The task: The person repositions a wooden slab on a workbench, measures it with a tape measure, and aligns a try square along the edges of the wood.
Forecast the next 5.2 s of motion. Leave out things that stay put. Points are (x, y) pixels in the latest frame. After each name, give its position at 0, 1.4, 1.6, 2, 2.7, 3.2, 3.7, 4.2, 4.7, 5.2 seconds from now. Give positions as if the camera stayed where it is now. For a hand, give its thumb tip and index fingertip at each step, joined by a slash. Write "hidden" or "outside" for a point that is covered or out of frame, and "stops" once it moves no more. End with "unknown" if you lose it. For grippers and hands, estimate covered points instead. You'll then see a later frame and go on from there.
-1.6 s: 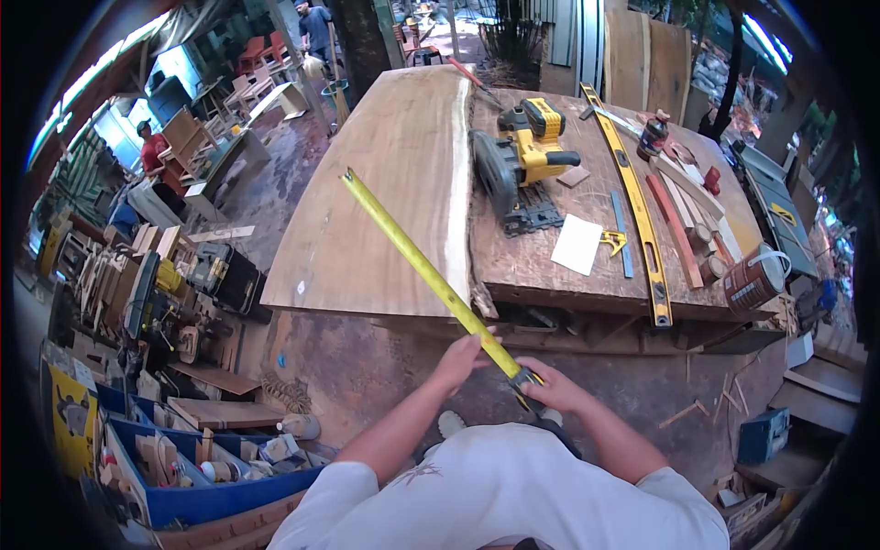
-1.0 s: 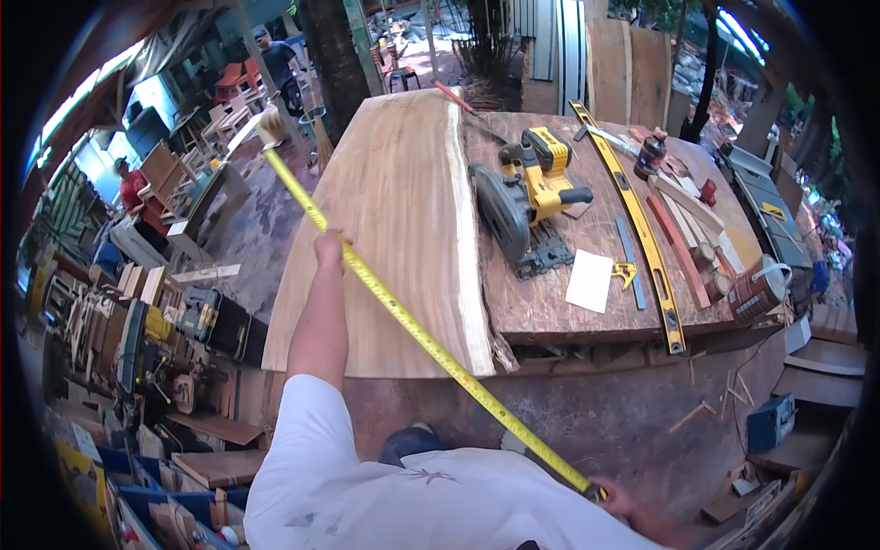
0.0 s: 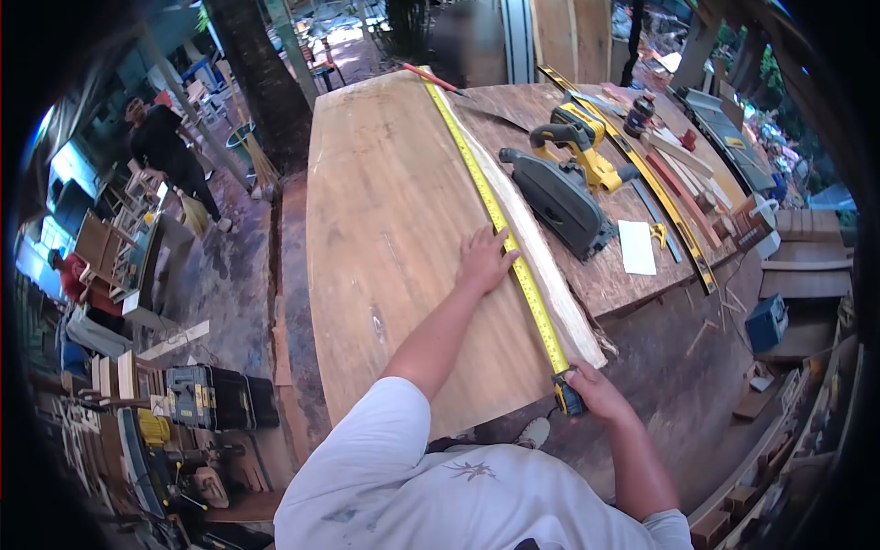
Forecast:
yellow and black tape measure: (568, 395) (609, 439) (604, 447) (589, 439) (630, 483) (661, 434) (647, 423) (627, 454) (611, 452) (580, 448)
left hand: (516, 252)/(503, 228) (530, 279)/(526, 245) (528, 273)/(521, 241) (502, 237)/(492, 222) (527, 280)/(528, 272) (587, 352)/(584, 337) (561, 333)/(526, 315) (505, 196)/(487, 180) (514, 207)/(501, 189) (474, 266)/(455, 240)
right hand: (568, 372)/(562, 366) (604, 441)/(611, 424) (605, 435)/(606, 423) (590, 427)/(586, 418) (621, 477)/(618, 464) (650, 432)/(640, 422) (642, 415)/(630, 410) (619, 447)/(617, 434) (609, 449)/(609, 437) (576, 441)/(575, 427)

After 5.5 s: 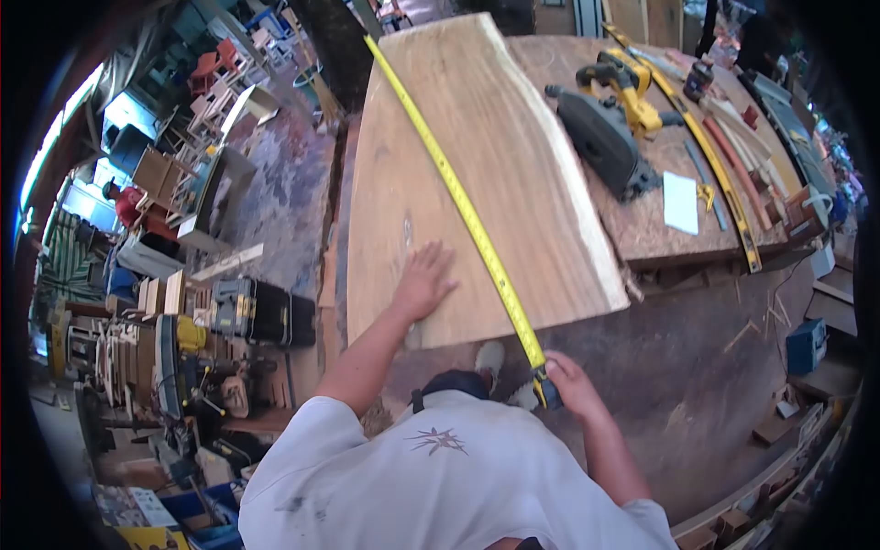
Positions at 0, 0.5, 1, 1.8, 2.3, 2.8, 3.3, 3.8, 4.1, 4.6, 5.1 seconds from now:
yellow and black tape measure: (546, 388) (476, 416) (394, 423) (382, 418) (364, 419) (353, 421) (354, 419) (362, 422) (406, 410) (526, 406) (625, 410)
left hand: (454, 282)/(448, 249) (407, 334)/(409, 299) (383, 343)/(387, 310) (376, 352)/(378, 315) unknown
right hand: (549, 366)/(543, 359) (480, 396)/(478, 387) (393, 402)/(407, 394) (375, 408)/(398, 400) (359, 407)/(377, 398) (339, 410)/(369, 399) (342, 409)/(372, 399) (354, 404)/(373, 395) (403, 391)/(417, 384) (528, 384)/(533, 375) (626, 391)/(624, 383)

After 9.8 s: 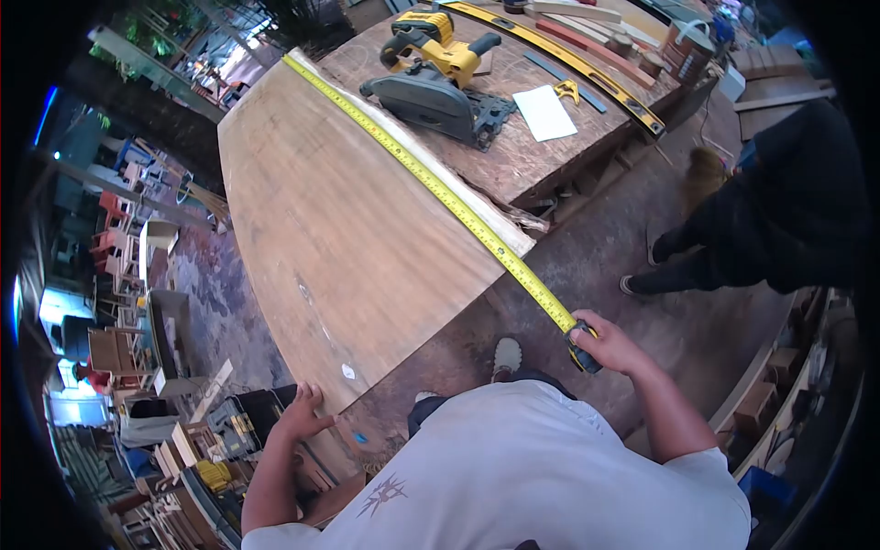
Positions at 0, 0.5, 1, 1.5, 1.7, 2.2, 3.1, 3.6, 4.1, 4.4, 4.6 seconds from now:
yellow and black tape measure: (583, 348) (581, 346) (580, 346) (580, 346) (581, 344) (583, 343) (567, 351) (494, 394) (360, 397) (337, 390) (327, 387)
left hand: (338, 424)/(315, 390) (338, 424)/(317, 391) (339, 422)/(315, 388) (337, 422)/(316, 391) (337, 420)/(320, 397) (336, 420)/(317, 393) (338, 420)/(315, 388) (358, 334)/(356, 312) (303, 335)/(317, 336) (295, 343)/(308, 345) (296, 346)/(308, 350)
right hand: (573, 335)/(573, 320) (570, 336)/(571, 319) (569, 337)/(571, 319) (569, 338)/(571, 321) (572, 337)/(574, 318) (572, 337)/(575, 317) (560, 337)/(554, 325) (486, 383)/(481, 364) (347, 389)/(352, 358) (326, 381)/(333, 347) (312, 378)/(325, 340)

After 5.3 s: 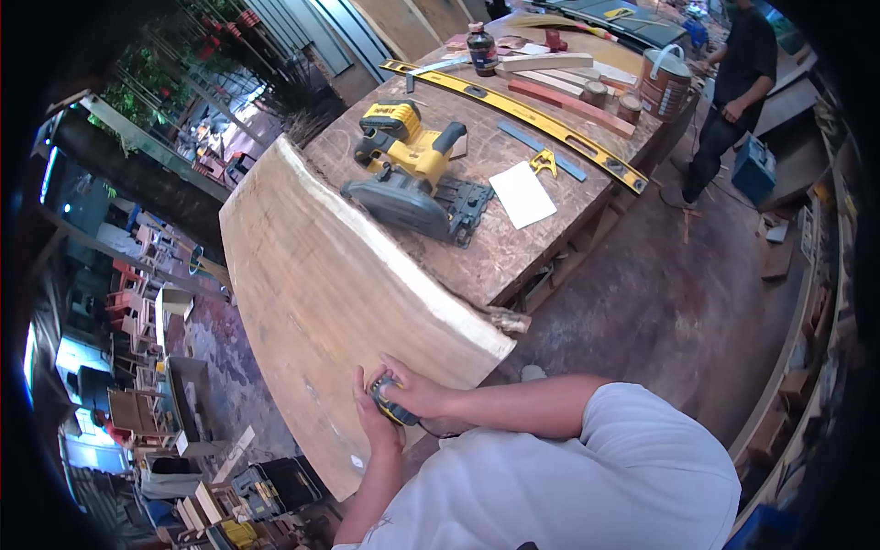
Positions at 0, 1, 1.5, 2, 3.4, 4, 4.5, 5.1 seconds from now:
yellow and black tape measure: (393, 401) (388, 428) (352, 444) (373, 324) stops
steel-bladed try square: (435, 67) (435, 67) (435, 67) (435, 67) (421, 67) (383, 33) (329, 398) (384, 506)
left hand: (359, 391)/(367, 371) (376, 434)/(376, 405) (356, 450)/(339, 429) (390, 333)/(360, 308) (439, 334)/(406, 348) unknown
right hand: (382, 394)/(381, 357) (372, 429)/(373, 406) (398, 400)/(399, 383) (539, 253)/(534, 250) (443, 62)/(444, 61) (418, 39)/(418, 34) (385, 353)/(360, 363) (380, 492)/(363, 485)

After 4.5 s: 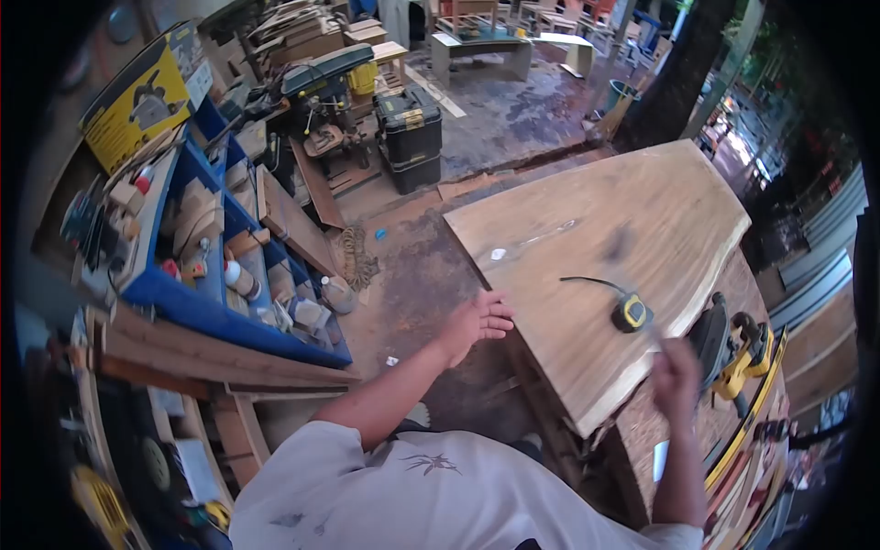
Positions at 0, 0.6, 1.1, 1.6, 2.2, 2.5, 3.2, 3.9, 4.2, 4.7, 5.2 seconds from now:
steel-bladed try square: (638, 291) (431, 222) (457, 158) (449, 147) (458, 172) (456, 162) (455, 162) (459, 157) (471, 155) (487, 168) (455, 127)
left hand: (488, 295)/(505, 296) (424, 210)/(428, 209) (455, 209)/(459, 211) (457, 211)/(462, 213) (455, 212)/(461, 214) (451, 211)/(466, 211) (450, 210)/(467, 209) (459, 205)/(482, 195) (450, 201)/(483, 194) (464, 195)/(474, 207) (461, 194)/(469, 200)
right hand: (661, 355)/(665, 335) (474, 279)/(482, 261) (524, 256)/(546, 245) (515, 262)/(534, 260) (480, 290)/(472, 290) (483, 290)/(475, 288) (481, 287)/(475, 285) (497, 281)/(488, 281) (494, 283)/(482, 284) (495, 285)/(480, 281) (448, 205)/(442, 204)

